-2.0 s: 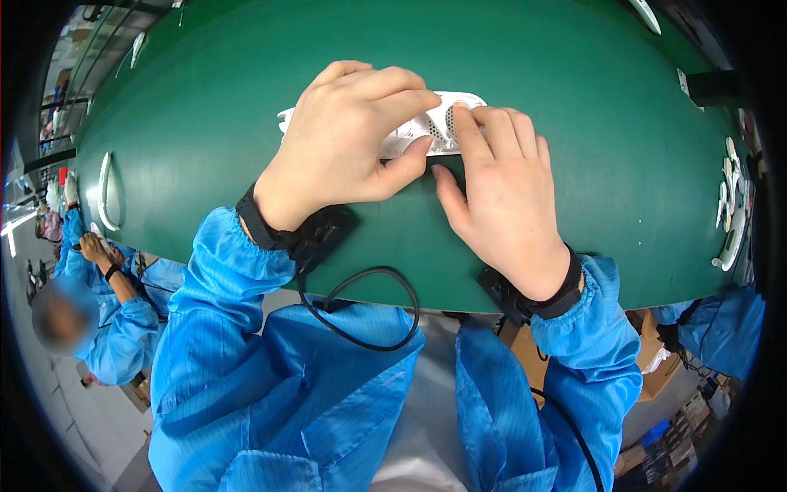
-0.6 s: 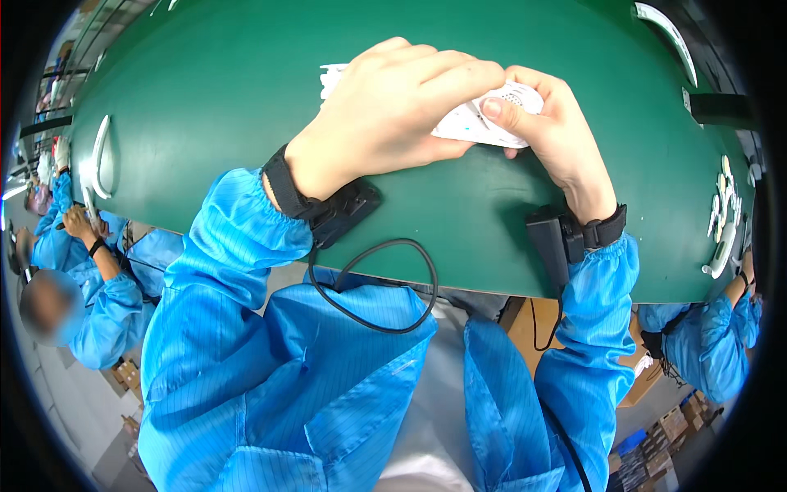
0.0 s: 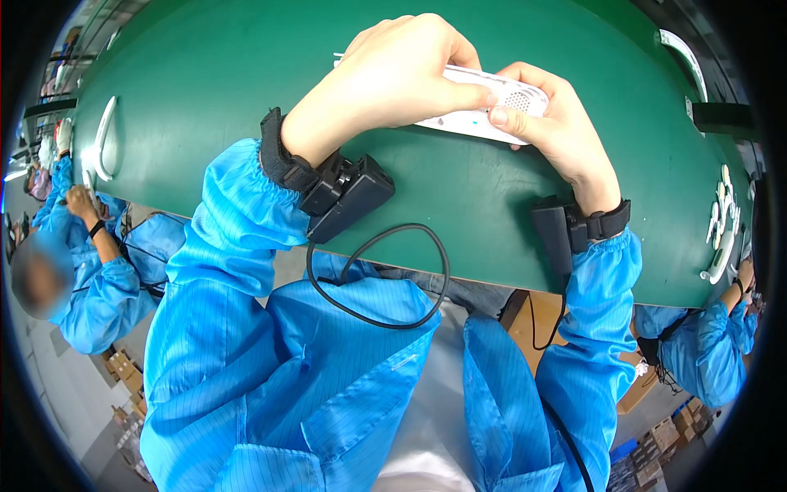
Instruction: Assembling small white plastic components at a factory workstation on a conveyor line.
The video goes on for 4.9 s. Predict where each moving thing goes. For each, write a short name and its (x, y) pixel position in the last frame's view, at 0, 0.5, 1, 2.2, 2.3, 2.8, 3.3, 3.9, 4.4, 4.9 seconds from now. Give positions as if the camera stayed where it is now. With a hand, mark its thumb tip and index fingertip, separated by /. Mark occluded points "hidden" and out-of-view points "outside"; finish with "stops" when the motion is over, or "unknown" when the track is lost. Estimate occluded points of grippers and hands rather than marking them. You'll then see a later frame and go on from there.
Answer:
long curved white plastic housing: (445, 98) (452, 96) (434, 74) (448, 62) (441, 53) outside outside stops
left hand: (478, 95)/(454, 77) (484, 93)/(449, 79) (473, 77)/(469, 47) (466, 99)/(494, 36) (434, 91)/(449, 22) (350, 43)/(355, 23) (338, 41)/(342, 32) (339, 14)/(344, 14) (346, 22)/(357, 45) (521, 221)/(488, 217)
right hand: (483, 110)/(487, 101) (494, 112)/(489, 108) (494, 144)/(495, 97) (495, 118)/(492, 93) (488, 104)/(488, 82) outside (704, 201)/(710, 194) (665, 146)/(666, 110) (636, 155)/(636, 151) (586, 329)/(568, 330)

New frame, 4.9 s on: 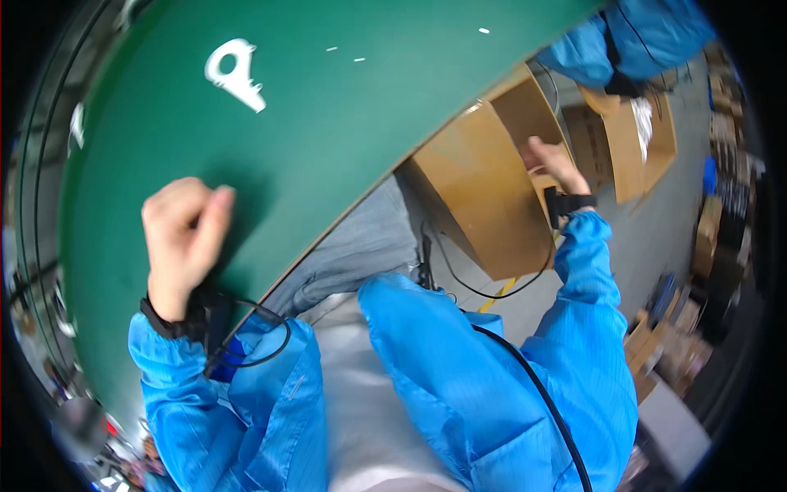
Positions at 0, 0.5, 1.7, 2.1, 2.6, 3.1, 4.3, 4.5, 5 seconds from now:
bunch of white ring-shaped plastic levers: hidden hidden hidden hidden (523, 147) outside outside stops
bunch of white ring-shaped plastic levers: hidden hidden hidden hidden hidden hidden hidden (411, 178) (509, 144)
cardboard box of white parts: (494, 178) (495, 175) (485, 121) (507, 131) (506, 156) (489, 177) (471, 137) (496, 136) (515, 148)
left hand: (226, 194)/(207, 223) (443, 232)/(436, 234) (433, 238)/(433, 217) (445, 213)/(441, 207) (459, 203)/(447, 185) (453, 220)/(448, 194) (459, 229)/(458, 214) (460, 226)/(463, 204) (455, 202)/(457, 184)
right hand: (531, 137)/(523, 155) (442, 182)/(440, 196) (396, 132)/(394, 142) (409, 147)/(402, 147) (525, 161)/(517, 150) outside (398, 170)/(409, 167) (392, 167)/(398, 165) (497, 152)/(491, 146)

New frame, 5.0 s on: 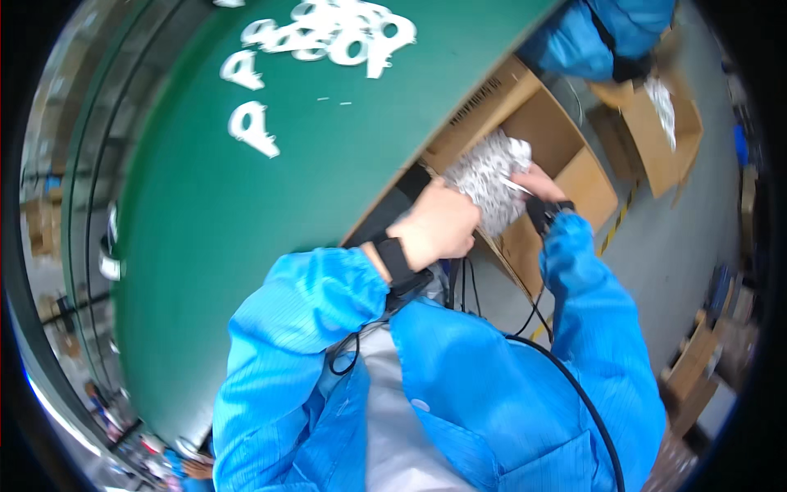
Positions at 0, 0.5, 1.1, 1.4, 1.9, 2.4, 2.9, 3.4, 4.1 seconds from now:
long curved white plastic housing: (109, 261) (109, 261) (109, 261) (109, 261) (109, 261) (123, 183) (179, 244) (180, 264) (193, 271)
white ring-shaped plastic lever: (252, 128) (252, 128) (252, 128) (240, 139) (222, 156) (179, 198) (169, 200) (142, 263) (147, 271)
bunch of white ring-shaped plastic levers: (514, 166) (442, 4) (384, 26) (365, 25) (328, 25) stops
cardboard box of white parts: (510, 172) (343, 298) stops
left hand: (457, 240)/(458, 221) (239, 258)/(234, 235) (90, 417)/(66, 415) unknown
right hand: (507, 176)/(502, 170) outside (362, 3)/outside (321, 60)/(284, 66) (250, 116)/(247, 115) (213, 161)/(207, 149) (220, 167)/(211, 162) (184, 228)/(179, 222) (182, 249)/(176, 243)

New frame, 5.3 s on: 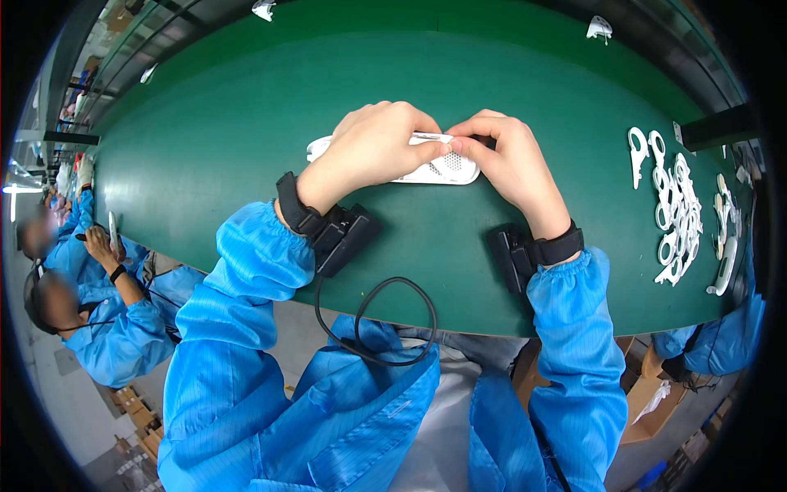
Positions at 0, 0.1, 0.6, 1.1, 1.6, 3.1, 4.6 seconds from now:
long curved white plastic housing: (396, 159) (396, 157) (398, 158) (402, 165) (399, 166) (401, 173) (399, 185)
white ring-shaped plastic lever: (445, 160) (447, 160) (445, 160) (452, 165) (450, 167) (450, 172) (444, 181)
left hand: (442, 153)/(428, 138) (441, 160)/(433, 135) (421, 158)/(434, 144) (428, 166)/(440, 150) (423, 166)/(439, 150) (432, 181)/(443, 151) (432, 191)/(436, 159)
right hand: (457, 144)/(452, 136) (457, 143)/(452, 135) (457, 151)/(454, 141) (461, 151)/(458, 145) (456, 151)/(456, 144) (459, 159)/(459, 150) (448, 164)/(459, 165)

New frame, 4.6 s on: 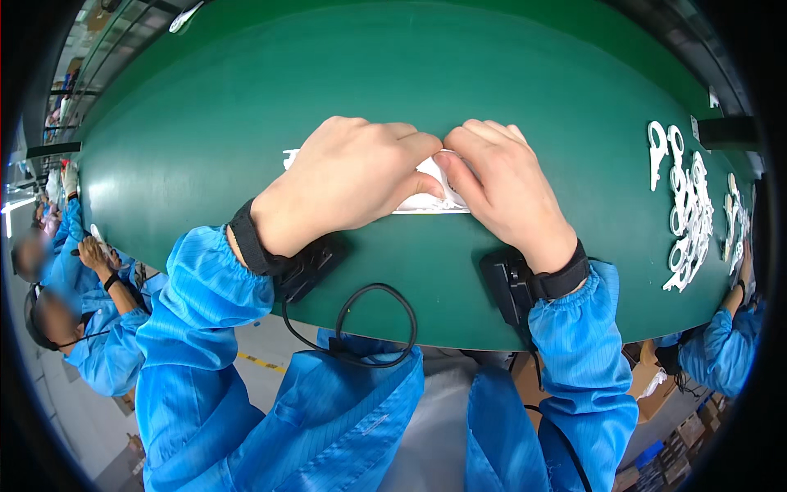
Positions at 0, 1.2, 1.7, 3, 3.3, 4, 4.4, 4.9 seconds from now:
long curved white plastic housing: (387, 180) (390, 182) (401, 180) (391, 241) (390, 239) (387, 233) (394, 225) (372, 219)
white ring-shaped plastic lever: (439, 178) (448, 176) (464, 172) (459, 224) (453, 225) (453, 211) (455, 201) (437, 200)
left hand: (424, 190)/(428, 152) (428, 191)/(431, 144) (443, 187)/(440, 146) (434, 247)/(442, 194) (431, 240)/(438, 195) (428, 229)/(433, 186) (433, 216)/(431, 170) (412, 207)/(431, 181)
right hand: (443, 158)/(456, 158) (452, 163)/(444, 154) (470, 157)/(465, 150) (450, 223)/(457, 204) (445, 206)/(465, 199) (454, 185)/(452, 197) (460, 168)/(443, 190) (483, 209)/(477, 194)

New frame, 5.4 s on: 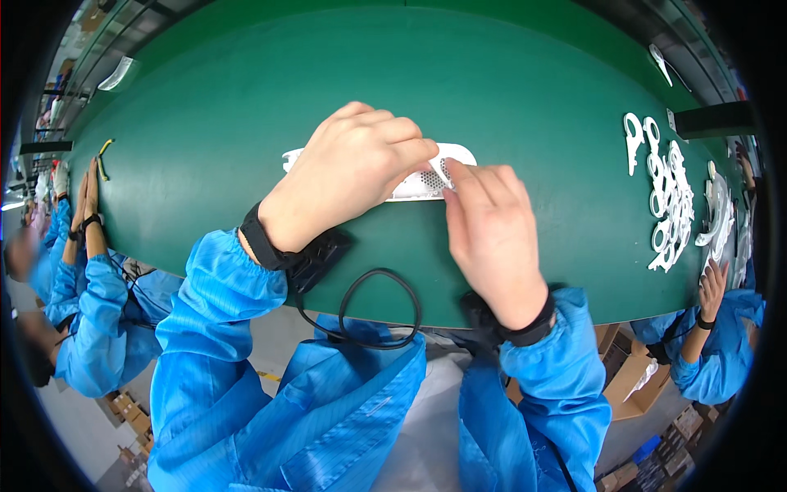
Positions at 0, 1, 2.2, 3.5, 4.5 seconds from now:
long curved white plastic housing: (382, 171) (376, 166) outside stops
white ring-shaped plastic lever: (440, 165) (423, 159) hidden hidden hidden
white ring-shaped plastic lever: (633, 138) (633, 138) (633, 138) (565, 129) (556, 103)
long curved white plastic housing: (116, 75) (116, 75) (116, 75) (187, 30) (392, 267)
left hand: (409, 169)/(422, 152) (391, 199)/(412, 157) (280, 51)/(298, 57) (175, 13)/(176, 27) (391, 139)/(378, 83)
right hand: (448, 198)/(447, 167) (452, 211)/(443, 187) (555, 86)/(558, 72) (572, 134)/(581, 105) (573, 117)/(568, 99)

